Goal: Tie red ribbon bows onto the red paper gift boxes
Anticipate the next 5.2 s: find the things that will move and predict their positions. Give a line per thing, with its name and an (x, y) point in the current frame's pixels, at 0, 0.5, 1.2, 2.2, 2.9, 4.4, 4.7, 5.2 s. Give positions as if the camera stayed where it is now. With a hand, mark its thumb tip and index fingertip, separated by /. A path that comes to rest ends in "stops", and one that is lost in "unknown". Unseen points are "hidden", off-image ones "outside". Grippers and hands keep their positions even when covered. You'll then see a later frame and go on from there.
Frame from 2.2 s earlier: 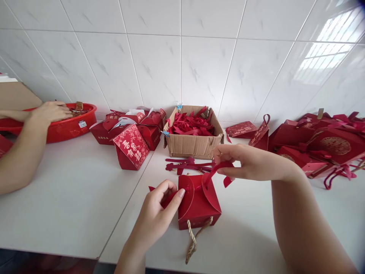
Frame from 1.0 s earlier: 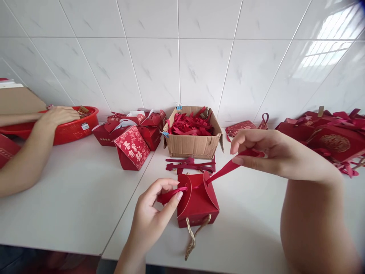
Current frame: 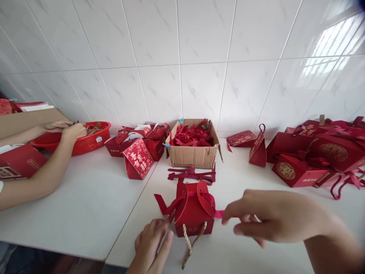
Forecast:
red gift box with rope handle: (194, 209) (192, 207) (198, 203) (191, 205) (183, 177) (186, 175) stops
red satin ribbon: (191, 196) (190, 193) (194, 183) (192, 169) (192, 156) (195, 156) (193, 153) (192, 155)
left hand: (168, 230)/(176, 222) (164, 211)/(162, 191) (179, 203)/(180, 183) unknown
right hand: (237, 230)/(224, 230) (217, 211)/(214, 218) (229, 179)/(220, 178) (244, 123)/(254, 145) (230, 113)/(237, 118) (230, 112)/(234, 118) stops

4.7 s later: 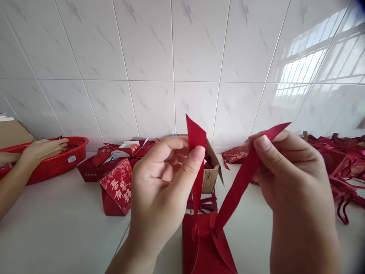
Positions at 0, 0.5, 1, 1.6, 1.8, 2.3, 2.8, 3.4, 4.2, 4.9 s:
red gift box with rope handle: (207, 247) (206, 249) (204, 246) (210, 235) (212, 235) (211, 238) (208, 241) (209, 239) (211, 236) (211, 237)
red satin ribbon: (211, 202) (209, 203) (204, 194) (210, 188) (212, 187) (218, 181) (212, 182) (213, 183) (208, 176) (207, 175)
left hand: (202, 148)/(200, 152) (200, 144)/(199, 151) (186, 142)/(190, 143) (189, 141)/(186, 140) (196, 143)/(193, 142) (225, 170)/(220, 167) (221, 164)/(213, 164) (220, 169)/(217, 165) (201, 159)/(206, 150) (205, 167)/(201, 144)
right hand: (254, 139)/(256, 146) (256, 138)/(259, 147) (271, 132)/(269, 140) (266, 128)/(269, 137) (263, 129)/(261, 139) (223, 152)/(217, 156) (222, 164)/(212, 173) (223, 164)/(220, 169) (219, 172)/(209, 177) (214, 171)/(204, 173)

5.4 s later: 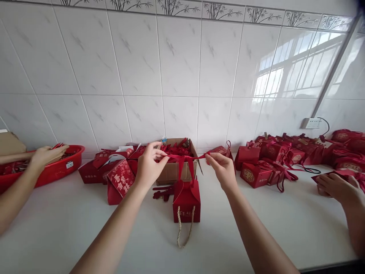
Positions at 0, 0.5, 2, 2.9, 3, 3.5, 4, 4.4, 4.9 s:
red gift box with rope handle: (186, 202) (188, 203) (192, 205) (194, 205) (194, 205) (196, 205) stops
red satin ribbon: (185, 160) (188, 184) (191, 191) (194, 196) (194, 196) (195, 197) (196, 197) (197, 198) (201, 194)
left hand: (168, 156)/(163, 144) (144, 181)/(140, 179) (187, 189)/(184, 181) (187, 194)/(184, 184) (187, 195)/(184, 185) (189, 197)/(187, 199) (184, 190)/(173, 203) (184, 193)/(171, 204) (185, 194)/(179, 187)
right hand: (206, 154)/(204, 158) (229, 187)/(229, 191) (194, 202)/(189, 182) (209, 178)/(209, 186) (209, 183)/(214, 194) (206, 199)/(217, 207) (210, 200)/(220, 205) (211, 198)/(218, 204) (216, 193)/(213, 200)

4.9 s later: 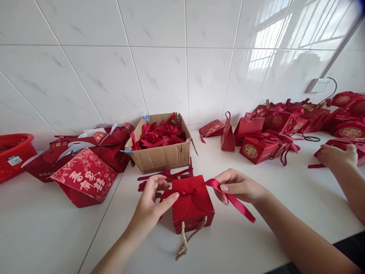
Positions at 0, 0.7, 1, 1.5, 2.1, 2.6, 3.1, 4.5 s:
red gift box with rope handle: (192, 205) (196, 211) (196, 211) (196, 210) (195, 212) (197, 216) (194, 218) (197, 219)
red satin ribbon: (197, 190) (198, 186) (195, 193) (195, 191) (189, 192) (187, 185) (188, 189) (192, 191)
left hand: (175, 192)/(167, 182) (197, 180)/(189, 168) (185, 178)/(179, 171) (179, 187)/(164, 201) (176, 195)/(163, 205) (184, 187)/(191, 192) (187, 159)/(184, 159) (188, 198)/(188, 205)
right hand: (219, 190)/(215, 199) (197, 189)/(199, 182) (197, 191)/(201, 197) (205, 194)/(208, 199) (194, 188)/(196, 198) (196, 197)/(194, 207) (191, 198)/(194, 211) (196, 194)/(197, 191)

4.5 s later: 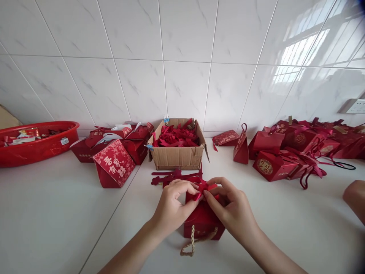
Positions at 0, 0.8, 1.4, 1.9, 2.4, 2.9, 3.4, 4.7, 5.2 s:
red gift box with rope handle: (204, 215) (202, 214) (203, 213) (202, 213) (202, 219) (203, 231) (201, 234) stops
red satin ribbon: (202, 189) (201, 194) (200, 195) (201, 188) (207, 196) (209, 203) (209, 209) (204, 211) (204, 212)
left hand: (198, 195)/(198, 201) (201, 195)/(198, 197) (194, 192)/(198, 197) (198, 198)/(198, 193) (199, 198)/(203, 197) (198, 205)/(202, 209) (200, 209)/(205, 200) (191, 207)/(194, 210) (193, 204)/(195, 210)
right hand: (206, 192)/(207, 190) (204, 202)/(201, 188) (205, 196)/(203, 202) (205, 194)/(201, 204) (215, 190)/(212, 185) (216, 199)/(214, 191) (225, 197)/(217, 190) (211, 212)/(199, 229) (213, 211)/(200, 230)

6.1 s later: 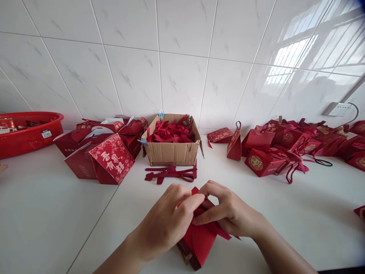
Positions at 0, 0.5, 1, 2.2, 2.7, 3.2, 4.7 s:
red gift box with rope handle: (194, 230) (194, 230) (194, 231) (196, 231) (196, 231) (200, 230) (202, 229)
red satin ribbon: (199, 212) (197, 208) (196, 208) (204, 210) (201, 210) (201, 206) (207, 205)
left hand: (186, 203)/(203, 196) (183, 197)/(199, 190) (184, 201)/(202, 194) (195, 207)/(192, 214) (193, 204)/(191, 211) (199, 202)/(185, 213) (201, 203)/(183, 214)
right hand: (208, 207)/(192, 227) (206, 209)/(193, 227) (208, 208)/(192, 227) (209, 209)/(196, 228) (208, 207)/(197, 226) (210, 206)/(201, 225) (213, 193)/(211, 196)

